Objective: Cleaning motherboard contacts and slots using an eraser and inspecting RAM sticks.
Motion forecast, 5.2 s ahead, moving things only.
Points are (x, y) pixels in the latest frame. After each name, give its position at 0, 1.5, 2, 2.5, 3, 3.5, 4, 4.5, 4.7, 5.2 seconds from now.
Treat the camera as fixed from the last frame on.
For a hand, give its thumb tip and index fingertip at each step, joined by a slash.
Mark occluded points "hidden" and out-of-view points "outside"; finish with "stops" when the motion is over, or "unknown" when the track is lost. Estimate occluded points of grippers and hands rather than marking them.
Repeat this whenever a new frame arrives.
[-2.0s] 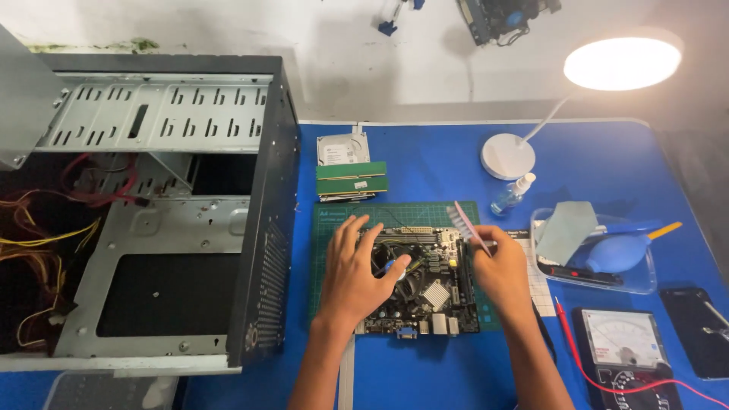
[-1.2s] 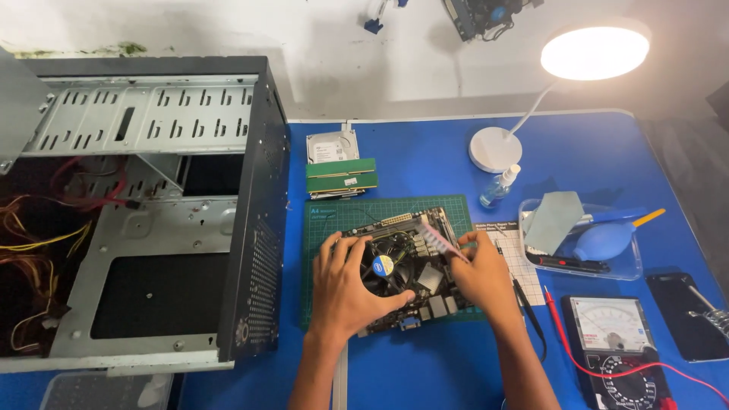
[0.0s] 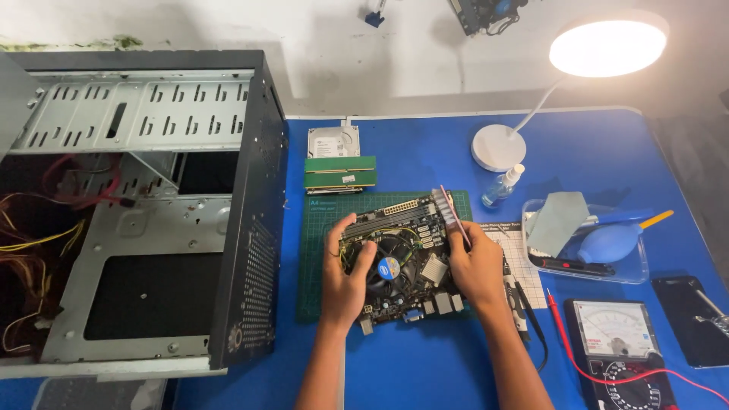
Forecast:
pink cleaning brush: (453, 216) (479, 218) (415, 202) (399, 210) (401, 207) (399, 208) (403, 204) (405, 212) (404, 212) (409, 206)
left hand: (374, 244)/(354, 214) (369, 260)/(356, 209) (371, 261)/(360, 206) (372, 261)/(366, 212) (365, 263)/(340, 199) (365, 261)/(349, 200) stops
right hand: (451, 228)/(446, 234) (476, 228)/(466, 242) (428, 212)/(415, 189) (409, 213)/(402, 202) (408, 208)/(419, 207) (407, 208)/(416, 209) (411, 206)/(421, 205) (412, 211)/(420, 210) (409, 212)/(420, 209) (417, 209)/(425, 206)

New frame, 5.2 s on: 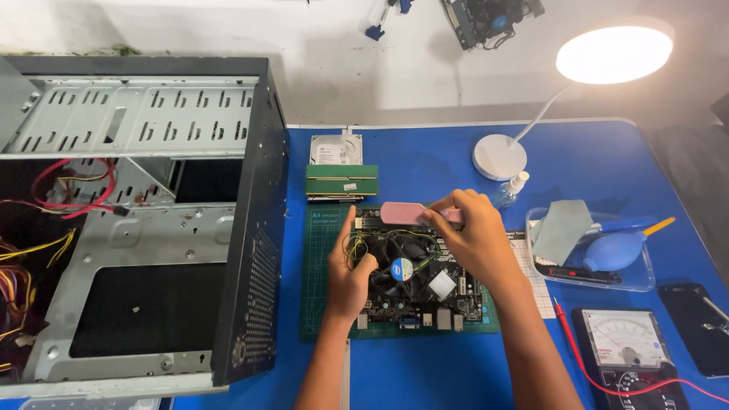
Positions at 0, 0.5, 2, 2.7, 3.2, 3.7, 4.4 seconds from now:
left hand: (371, 268)/(353, 214) (381, 238)/(354, 204) (372, 252)/(355, 200) (372, 254)/(358, 212) (366, 235)/(351, 203) (367, 238)/(356, 226) (367, 236)/(357, 231)

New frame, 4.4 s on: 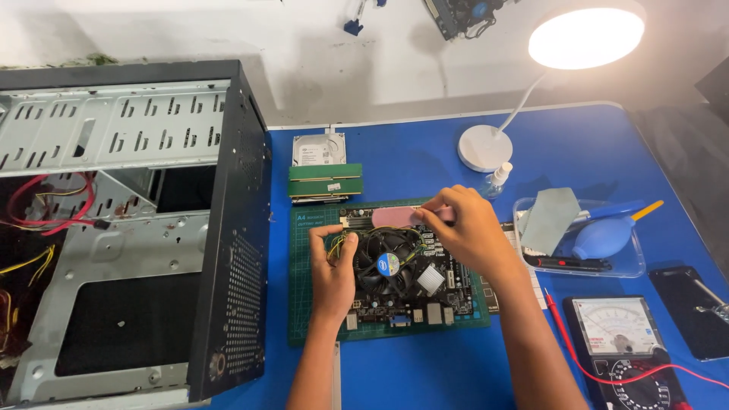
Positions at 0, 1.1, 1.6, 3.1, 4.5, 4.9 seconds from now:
left hand: (351, 237)/(343, 231) (342, 229)/(337, 216) (340, 228)/(347, 229) (342, 231)/(344, 227) (335, 229)/(341, 224) (334, 229)/(341, 225)

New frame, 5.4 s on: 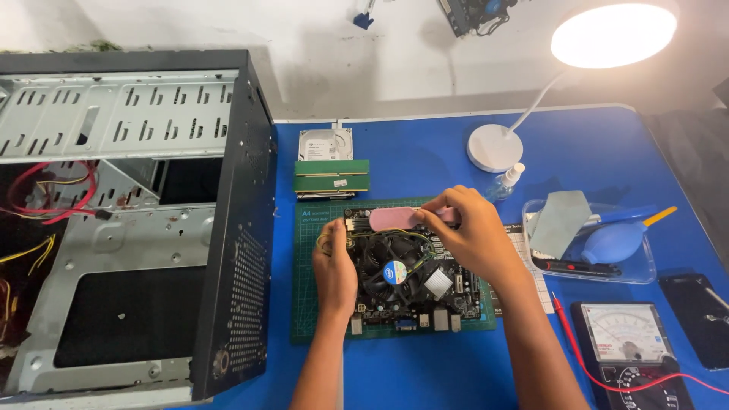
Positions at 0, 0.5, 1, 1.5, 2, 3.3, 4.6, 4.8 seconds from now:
pink cleaning brush: (407, 218) (399, 219) (401, 216) (399, 217) (411, 213) (410, 211) (449, 207) (447, 209)
left hand: (337, 227)/(351, 230) (344, 226)/(354, 232) (349, 226)/(352, 224) (360, 230)/(357, 227) (353, 226)/(354, 225) (355, 231)/(355, 224) (370, 233)/(355, 219) (351, 230)/(339, 222)
right hand: (419, 215)/(425, 213) (410, 215)/(418, 213) (412, 214)/(418, 213) (407, 217)/(414, 217) (420, 212)/(425, 209) (419, 209)/(423, 210) (448, 207)/(467, 208) (447, 211)/(464, 209)

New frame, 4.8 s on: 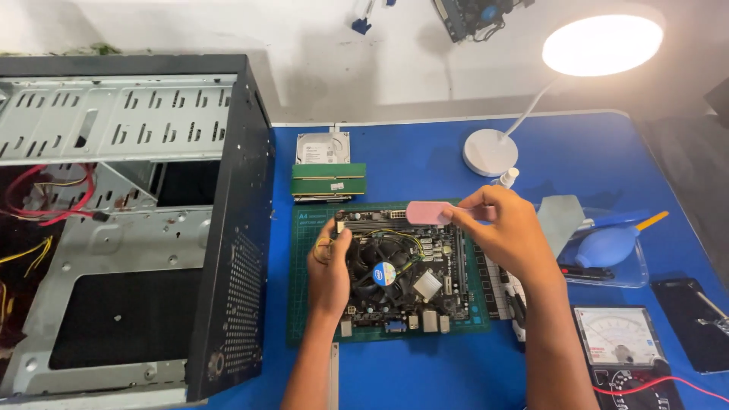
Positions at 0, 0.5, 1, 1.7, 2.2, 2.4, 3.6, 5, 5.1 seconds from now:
pink cleaning brush: (442, 213) (441, 215) (424, 220) (429, 210) (414, 221) (436, 214) (452, 204) (451, 210) (445, 211)
left hand: (347, 233)/(336, 224) (331, 232)/(327, 222) (332, 234)/(327, 223) (334, 231)/(331, 221) (340, 235)/(334, 224) (343, 236)/(334, 225) (350, 234)/(336, 221) stops
right hand: (442, 214)/(459, 213) (446, 215)/(456, 226) (440, 213)/(442, 237) (435, 210)/(446, 219) (419, 226)/(438, 225) (440, 216)/(461, 215) (456, 206)/(477, 208) (453, 203)/(453, 211) (448, 204)/(446, 211)

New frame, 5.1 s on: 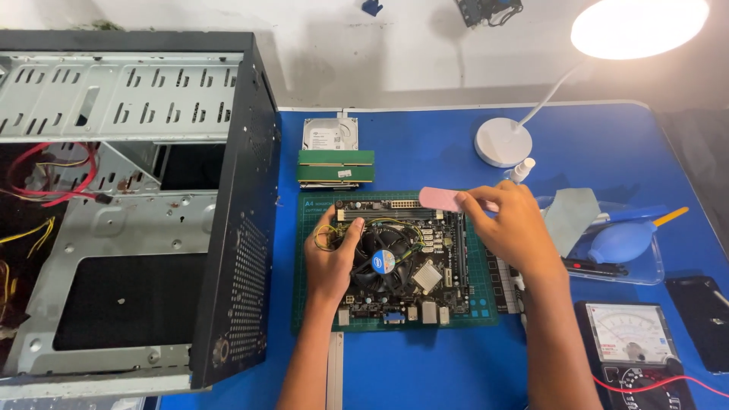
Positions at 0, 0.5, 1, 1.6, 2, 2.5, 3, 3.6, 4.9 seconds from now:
pink cleaning brush: (454, 200) (438, 203) (441, 203) (437, 203) (444, 201) (426, 208) (439, 206) (431, 209) (445, 209)
left hand: (358, 221)/(333, 207) (369, 225)/(349, 208) (363, 224)/(345, 206) (363, 224)/(346, 207) (363, 223)/(352, 208) (370, 223)/(358, 213) stops
right hand: (457, 193)/(455, 201) (442, 198)/(456, 200) (443, 201)/(461, 204) (439, 200)/(453, 203) (448, 198)/(463, 202) (428, 206)/(444, 207) (442, 203)/(458, 205) (432, 205)/(448, 206) (448, 207)/(463, 208)

